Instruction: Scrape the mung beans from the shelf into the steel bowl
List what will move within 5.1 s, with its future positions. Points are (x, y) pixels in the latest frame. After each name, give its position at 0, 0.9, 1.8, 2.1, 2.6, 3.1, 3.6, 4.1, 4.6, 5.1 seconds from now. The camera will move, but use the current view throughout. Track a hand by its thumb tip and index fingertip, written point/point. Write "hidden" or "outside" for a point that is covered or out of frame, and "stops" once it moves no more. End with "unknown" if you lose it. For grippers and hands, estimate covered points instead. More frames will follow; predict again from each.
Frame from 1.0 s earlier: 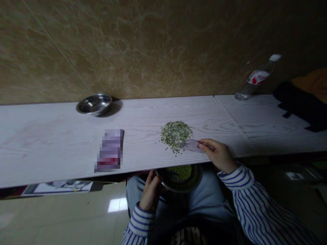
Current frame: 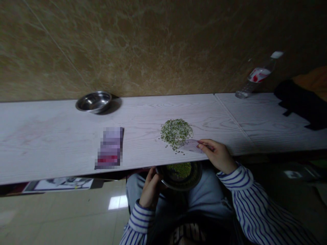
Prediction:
steel bowl with mung beans: (179, 174) (178, 174) (178, 175) (177, 174) (176, 175) (176, 175) (177, 175) (176, 176) (173, 175) (169, 176)
clear plastic protractor: (192, 146) (190, 147) (189, 145) (188, 144) (186, 145) (183, 146) (182, 149) (185, 150) (183, 147) (174, 146)
left hand: (162, 174)/(160, 165) (162, 174)/(160, 165) (161, 175)/(159, 165) (160, 175)/(158, 165) (159, 175)/(156, 165) (159, 175)/(157, 165) (160, 176)/(158, 166) (159, 177)/(157, 166) (156, 177)/(154, 166) (151, 177)/(149, 166)
right hand: (199, 145)/(196, 142) (198, 146)/(194, 143) (197, 145)/(194, 142) (196, 145)/(193, 142) (193, 144)/(190, 141) (191, 146)/(188, 142) (191, 148)/(187, 144) (193, 150)/(190, 147) (189, 148)/(187, 144) (182, 144)/(179, 141)

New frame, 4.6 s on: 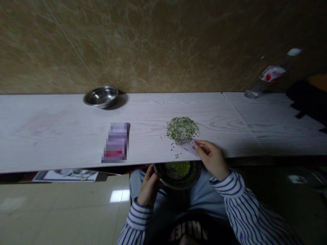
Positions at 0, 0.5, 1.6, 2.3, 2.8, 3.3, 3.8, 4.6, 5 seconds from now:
clear plastic protractor: (189, 146) (180, 144) (192, 149) (183, 136) (182, 129) (185, 128) (188, 138) (186, 141) (190, 145)
right hand: (195, 146)/(193, 142) (188, 142)/(185, 139) (201, 149)/(198, 145) (191, 136)/(187, 134) (191, 126)/(188, 124) (193, 128)/(189, 125) (195, 136)/(192, 133) (196, 141)/(191, 137) (199, 144)/(196, 141)

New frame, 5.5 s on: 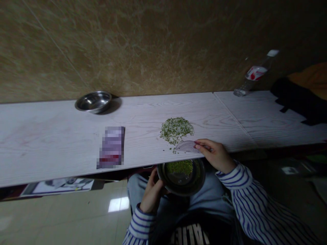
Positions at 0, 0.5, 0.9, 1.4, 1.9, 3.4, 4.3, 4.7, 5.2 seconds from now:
steel bowl with mung beans: (181, 176) (181, 176) (181, 176) (177, 176) (172, 177) (181, 184) (185, 173) (180, 170) (179, 170)
clear plastic protractor: (188, 146) (189, 147) (189, 144) (182, 145) (171, 143) (194, 149) (194, 132) (193, 130) (193, 129)
left hand: (166, 177)/(161, 167) (166, 178)/(162, 167) (166, 177)/(161, 166) (162, 177)/(158, 166) (156, 180)/(153, 167) (166, 189)/(161, 176) (172, 175)/(167, 166) (166, 173)/(161, 164) (162, 171)/(158, 162)
right hand: (197, 145)/(193, 143) (197, 146)/(195, 143) (197, 144)/(194, 140) (190, 145)/(186, 141) (178, 141)/(173, 138) (203, 150)/(201, 145) (201, 133)/(199, 131) stops

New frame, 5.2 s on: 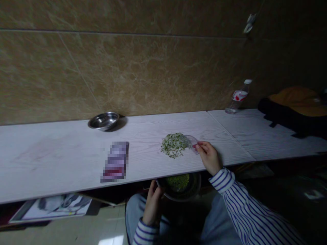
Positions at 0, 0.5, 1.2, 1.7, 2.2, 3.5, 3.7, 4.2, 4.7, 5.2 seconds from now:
steel bowl with mung beans: (179, 185) (181, 189) (182, 187) (185, 188) (184, 187) (185, 188) stops
clear plastic protractor: (191, 143) (183, 126) (194, 132) (187, 135) (184, 137) (182, 141) (181, 142) (181, 143) (182, 145) (183, 148)
left hand: (162, 186)/(159, 178) (160, 182)/(157, 178) (168, 191)/(159, 180) (170, 189)/(162, 179) (168, 187)/(161, 179) (169, 188)/(163, 178) (169, 188)/(163, 178) (170, 187)/(164, 178) stops
right hand: (196, 146)/(198, 146) (189, 127)/(190, 127) (197, 130)/(198, 129) (191, 134)/(189, 131) (186, 136)/(186, 134) (185, 141)/(183, 139) (185, 142)/(182, 139) (186, 143)/(183, 140) (186, 144)/(183, 142) (188, 146)/(184, 143)

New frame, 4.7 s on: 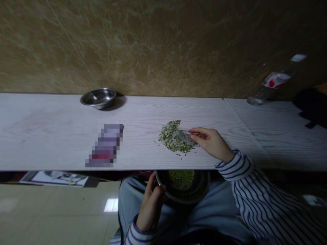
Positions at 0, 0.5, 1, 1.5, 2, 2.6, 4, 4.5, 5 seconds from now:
clear plastic protractor: (184, 137) (185, 140) (195, 142) (180, 155) (180, 140) (205, 145) (206, 149) (202, 154) (202, 154)
left hand: (164, 183)/(159, 169) (165, 183)/(161, 170) (165, 183)/(161, 170) (164, 182)/(160, 169) (165, 182)/(160, 168) (166, 183)/(161, 170) (170, 182)/(165, 171) stops
right hand: (190, 136)/(186, 133) (192, 138)/(187, 135) (200, 142)/(195, 137) (190, 152)/(184, 148) (189, 139)/(184, 136) (213, 144)/(209, 140) (215, 148)/(211, 144) (213, 152)/(208, 148) (212, 153)/(207, 149)

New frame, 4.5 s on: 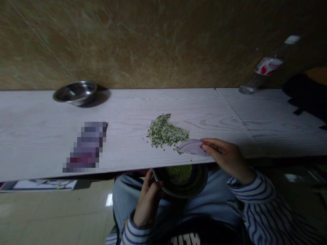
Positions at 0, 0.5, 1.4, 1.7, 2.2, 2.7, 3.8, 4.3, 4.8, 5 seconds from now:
steel bowl with mung beans: (180, 180) (181, 180) (179, 180) (178, 180) (178, 182) (176, 182) (165, 184) (174, 191) (175, 190) (173, 188)
clear plastic protractor: (193, 148) (193, 148) (190, 144) (186, 146) (181, 155) (181, 146) (169, 163) (187, 147) (197, 144) (201, 139)
left hand: (161, 179)/(157, 166) (161, 179)/(157, 166) (159, 179)/(155, 167) (159, 180)/(155, 167) (159, 181)/(155, 167) (155, 183)/(152, 168) (144, 186)/(141, 169) (151, 194)/(148, 178) (152, 191)/(148, 177) (152, 188)/(148, 175)
right hand: (204, 146)/(199, 141) (203, 147)/(198, 143) (198, 142)/(194, 138) (196, 144)/(191, 139) (191, 152)/(186, 147) (190, 144)/(186, 139) (179, 159)/(173, 155) (195, 147)/(192, 140) (204, 144)/(203, 138) (208, 140)/(208, 134)

